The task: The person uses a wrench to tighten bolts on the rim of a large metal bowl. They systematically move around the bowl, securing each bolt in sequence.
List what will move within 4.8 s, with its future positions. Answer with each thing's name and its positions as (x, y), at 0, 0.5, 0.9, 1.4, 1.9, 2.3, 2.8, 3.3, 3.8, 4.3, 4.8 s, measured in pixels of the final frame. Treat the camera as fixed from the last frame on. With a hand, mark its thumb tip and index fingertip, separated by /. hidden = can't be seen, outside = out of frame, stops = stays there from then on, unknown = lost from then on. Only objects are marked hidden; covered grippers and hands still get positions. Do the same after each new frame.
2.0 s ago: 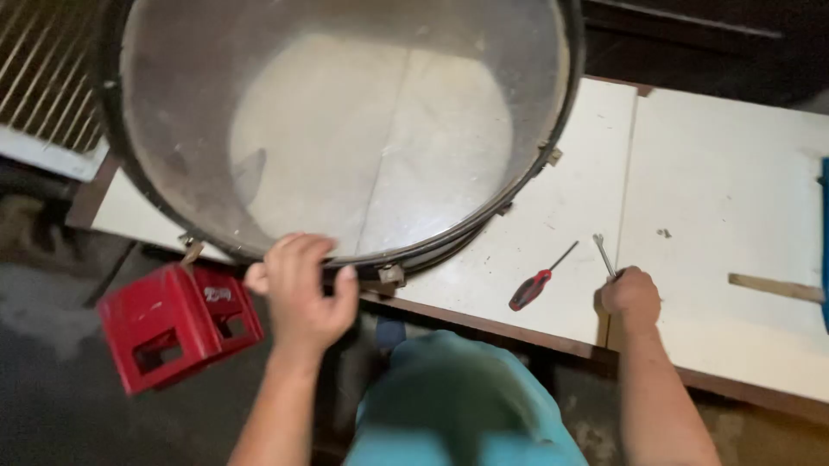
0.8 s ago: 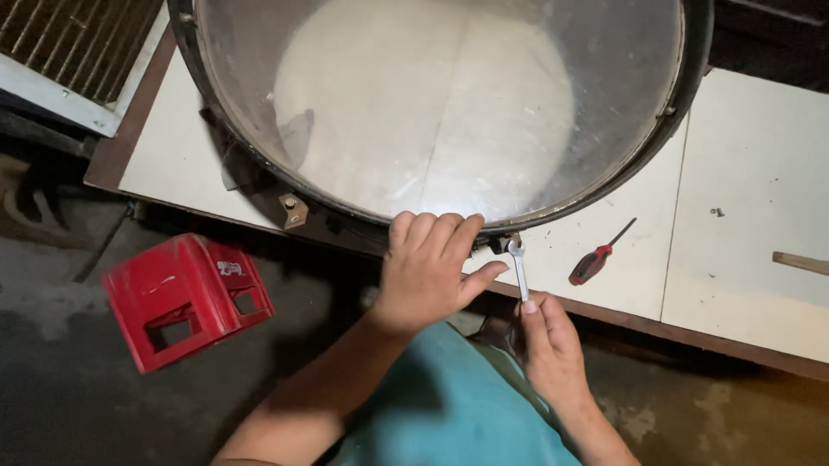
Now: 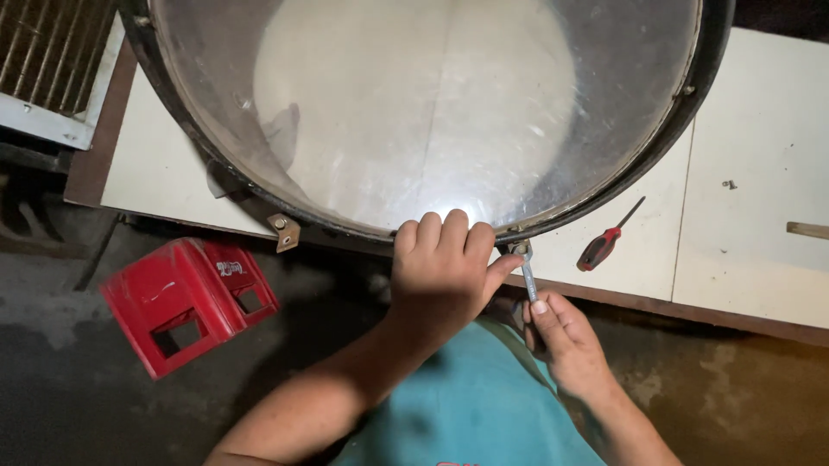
silver combination wrench: (531, 286) (534, 293) (533, 289) (546, 273) (545, 275) (515, 282) (549, 248) (529, 295) (512, 287) (503, 277) (541, 269)
left hand: (523, 250)/(472, 251) (528, 261)/(473, 255) (533, 262)/(473, 256) (533, 256)/(471, 253) (513, 265)/(486, 237) (480, 276)/(497, 224) (473, 268)/(497, 224) (471, 266)/(493, 224) (472, 272)/(497, 221) (477, 278)/(494, 223) (480, 271)/(494, 220)
right hand: (535, 303)/(528, 327) (543, 313)/(530, 336) (542, 304)/(529, 328) (559, 281)/(553, 303) (559, 283)/(548, 304) (519, 297)/(500, 307) (564, 252)/(567, 268) (537, 308)/(528, 332) (513, 299)/(501, 324) (496, 289)/(484, 321) (548, 273)/(546, 302)

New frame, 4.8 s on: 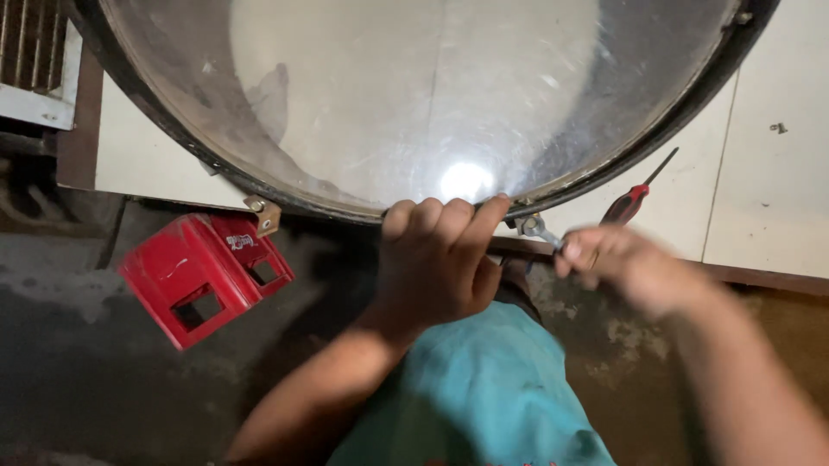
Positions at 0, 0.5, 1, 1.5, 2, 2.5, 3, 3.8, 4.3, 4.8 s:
silver combination wrench: (557, 242) (567, 261) (527, 261) (514, 257) (513, 247) (564, 221) (540, 262) (532, 248) (593, 218) (534, 254)
left hand: (486, 253)/(500, 195) (481, 257)/(498, 197) (478, 258)/(501, 198) (482, 248)/(505, 198) (489, 242)/(498, 201) (469, 243)/(497, 200) (467, 241)/(499, 202) (494, 239)/(501, 200) (492, 245)/(499, 207) (495, 232)/(508, 196)
right hand: (565, 246)/(561, 278) (576, 282)/(572, 289) (529, 275)/(524, 308) (513, 269)/(505, 307) (505, 249)/(496, 277) (562, 228)/(577, 246) (545, 268)/(536, 297) (533, 253)/(525, 281) (586, 219)/(600, 244) (537, 263)/(518, 283)

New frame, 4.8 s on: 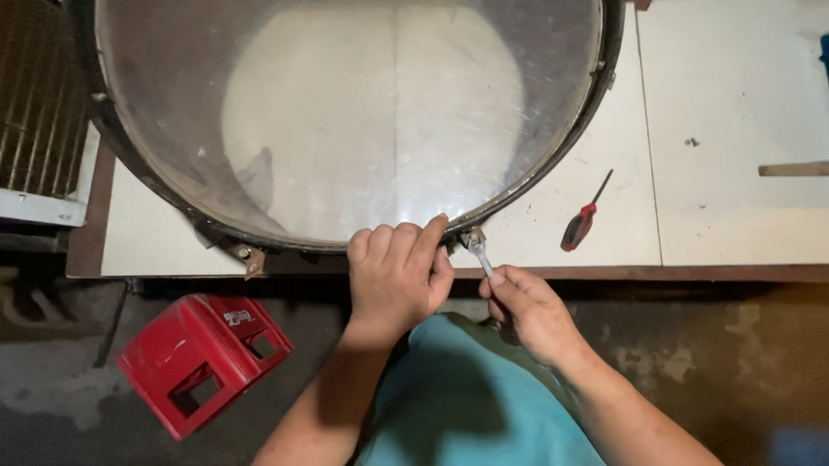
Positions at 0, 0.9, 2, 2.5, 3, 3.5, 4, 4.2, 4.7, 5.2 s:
silver combination wrench: (488, 269) (466, 258) (487, 268) (489, 265) (536, 247) (483, 275) (486, 268) (486, 273) (475, 280) (476, 279)
left hand: (439, 248)/(443, 217) (451, 255)/(443, 212) (429, 249)/(438, 222) (430, 251)/(437, 224) (427, 251)/(436, 227) (428, 252)/(437, 225) (429, 252)/(436, 219) (421, 248)/(436, 217) (414, 255)/(432, 216) (416, 253)/(433, 215)
right hand: (492, 277)/(480, 298) (462, 262)/(461, 295) (490, 277)/(476, 292) (492, 270)/(482, 282) (543, 244)/(517, 250) (490, 288)/(472, 289) (485, 281)/(473, 283) (484, 287)/(473, 288) (474, 295)/(462, 301) (473, 291)/(461, 296)

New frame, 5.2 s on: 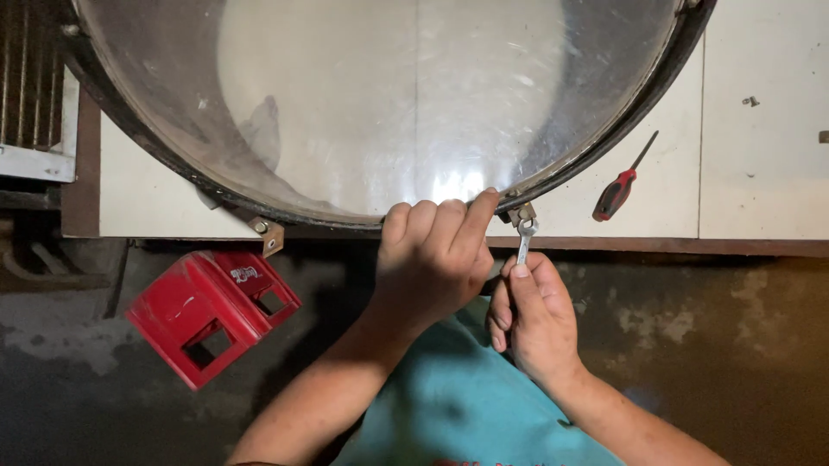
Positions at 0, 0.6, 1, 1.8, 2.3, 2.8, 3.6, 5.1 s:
silver combination wrench: (522, 255) (517, 250) (511, 247) (521, 269) (571, 217) (573, 267) (506, 255) (559, 205)
left hand: (466, 230)/(490, 187) (480, 232)/(492, 189) (491, 237)/(488, 190) (460, 251)/(490, 193) (455, 264)/(489, 194) (465, 252)/(493, 194) (418, 232)/(436, 214) (388, 230)/(442, 206)
right hand: (518, 269)/(504, 273) (513, 258)/(503, 274) (504, 251)/(501, 265) (513, 226)/(507, 251) (542, 222)/(548, 253) (578, 279)/(559, 289) (503, 278)/(489, 268) (559, 207)/(556, 204)

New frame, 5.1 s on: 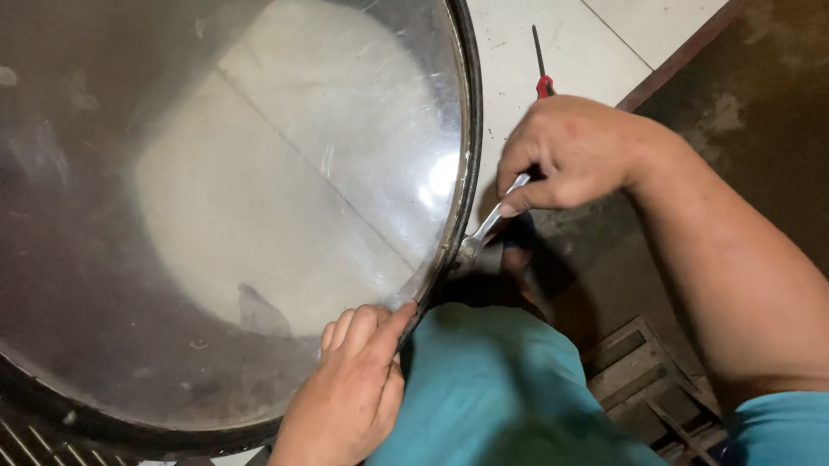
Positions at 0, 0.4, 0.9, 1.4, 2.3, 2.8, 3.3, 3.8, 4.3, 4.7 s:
silver combination wrench: (501, 211) (506, 275) (488, 277) (510, 252) (502, 272) (485, 273) (503, 203) (515, 256) (499, 269) (489, 270)
left hand: (390, 366)/(412, 306) (386, 362)/(411, 304) (381, 363)/(413, 303) (389, 369)/(412, 301) (382, 357)/(410, 304) (372, 361)/(409, 305) (395, 361)/(415, 299) (385, 359)/(407, 325) (381, 359)/(409, 307) (383, 360)/(406, 303)
right hand: (502, 216)/(499, 209) (507, 294)/(509, 267) (494, 307)/(496, 267) (543, 269)/(506, 245) (517, 295)/(507, 274) (493, 316)/(493, 271) (547, 231)/(496, 202) (532, 267)/(555, 288) (522, 304)/(503, 278) (493, 294)/(491, 308)

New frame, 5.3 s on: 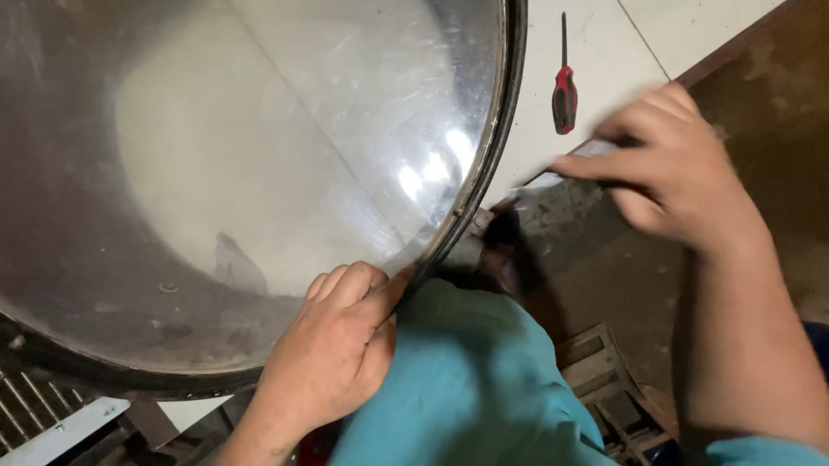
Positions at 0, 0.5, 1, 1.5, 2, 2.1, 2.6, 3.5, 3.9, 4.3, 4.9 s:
silver combination wrench: (552, 177) (507, 249) (499, 251) (512, 166) (534, 243) (522, 249) (501, 266) (516, 255) (535, 165) (525, 252) (512, 247)
right hand: (629, 163)/(555, 166) (521, 271)/(518, 272) (507, 284)/(498, 265) (559, 152)/(503, 172) (555, 264)/(540, 236) (542, 271)/(530, 246) (502, 309)/(512, 262) (541, 274)/(528, 268) (549, 141)/(544, 146) (539, 276)/(531, 245) (524, 271)/(521, 245)

